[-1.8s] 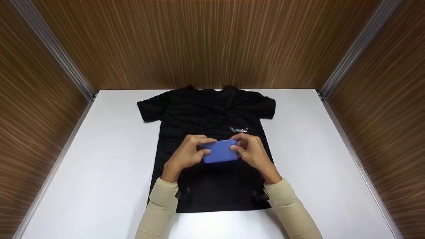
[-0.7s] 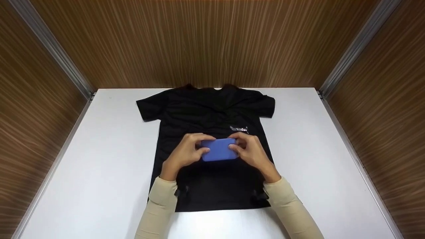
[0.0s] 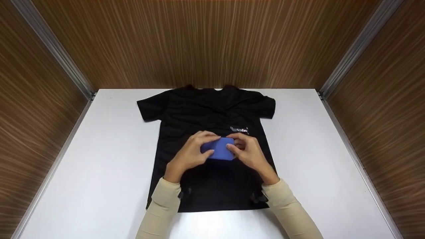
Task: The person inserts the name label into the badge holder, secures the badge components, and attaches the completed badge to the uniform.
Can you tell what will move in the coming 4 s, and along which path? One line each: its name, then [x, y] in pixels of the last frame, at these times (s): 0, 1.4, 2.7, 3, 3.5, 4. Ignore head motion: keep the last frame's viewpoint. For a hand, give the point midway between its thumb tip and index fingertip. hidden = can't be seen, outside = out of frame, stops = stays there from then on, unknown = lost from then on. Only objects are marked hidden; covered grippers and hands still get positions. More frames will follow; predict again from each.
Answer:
right hand: [230, 141] [244, 131] stops

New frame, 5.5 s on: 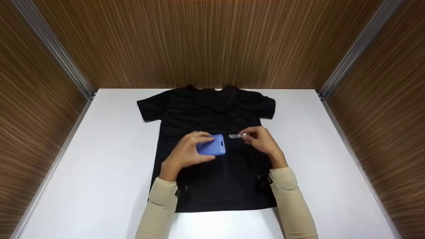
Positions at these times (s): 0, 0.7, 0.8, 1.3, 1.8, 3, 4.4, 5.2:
metal badge clip with clear strap: [238, 136] [233, 140] [232, 141] [231, 141] [231, 141] [228, 141] [225, 140] [223, 142]
right hand: [245, 135] [239, 139] [238, 140] [237, 140] [236, 139] [233, 140] [231, 139] [229, 141]

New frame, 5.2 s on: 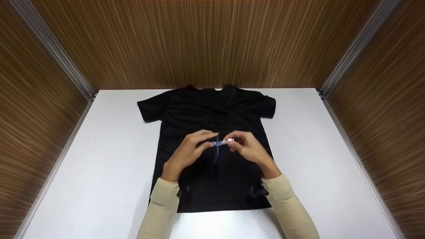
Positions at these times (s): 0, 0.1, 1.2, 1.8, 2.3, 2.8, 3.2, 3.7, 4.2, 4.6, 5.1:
blue badge holder with name label: [215, 150] [216, 151] [216, 158] [217, 159] [215, 158] [213, 155] [212, 154] [212, 154] [212, 154] [211, 154] [209, 157]
left hand: [219, 138] [220, 138] [220, 141] [222, 146] stops

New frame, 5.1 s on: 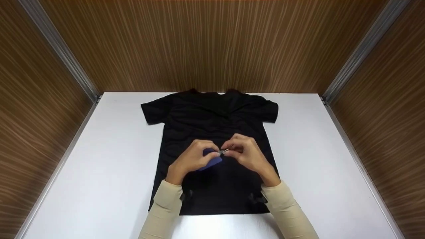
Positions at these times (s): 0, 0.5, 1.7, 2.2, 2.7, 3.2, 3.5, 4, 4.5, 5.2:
blue badge holder with name label: [211, 160] [211, 156] [212, 157] [212, 158] [213, 158] [211, 154] [213, 161] [215, 161] [222, 162] [224, 165]
left hand: [223, 152] [224, 152] [221, 153] [220, 153] [222, 152] [226, 150] [226, 147] [227, 147] [227, 141] [228, 143]
right hand: [226, 150] [226, 148] [225, 150] [225, 150] [226, 150] [226, 149] [227, 148] [228, 145] [231, 142] [232, 140]

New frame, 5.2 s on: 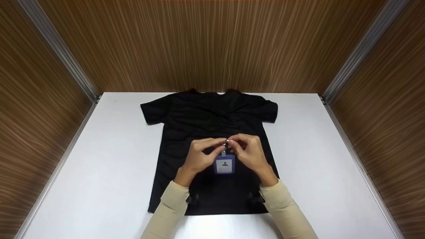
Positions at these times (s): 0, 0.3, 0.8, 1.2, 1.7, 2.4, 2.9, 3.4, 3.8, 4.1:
blue badge holder with name label: [224, 165] [226, 169] [227, 167] [225, 167] [225, 168] [221, 167] [223, 161] [224, 153] [223, 148] [219, 144]
metal badge clip with clear strap: [225, 146] [225, 147] [224, 148] [223, 149] [222, 149] [220, 146] [223, 141] [223, 133] [222, 125] [219, 121]
left hand: [228, 143] [228, 142] [225, 142] [225, 142] [223, 141] [224, 138] [223, 134] [224, 125] [224, 118] [221, 114]
right hand: [232, 140] [231, 141] [230, 142] [230, 142] [229, 142] [228, 140] [231, 136] [231, 128] [232, 119] [241, 111]

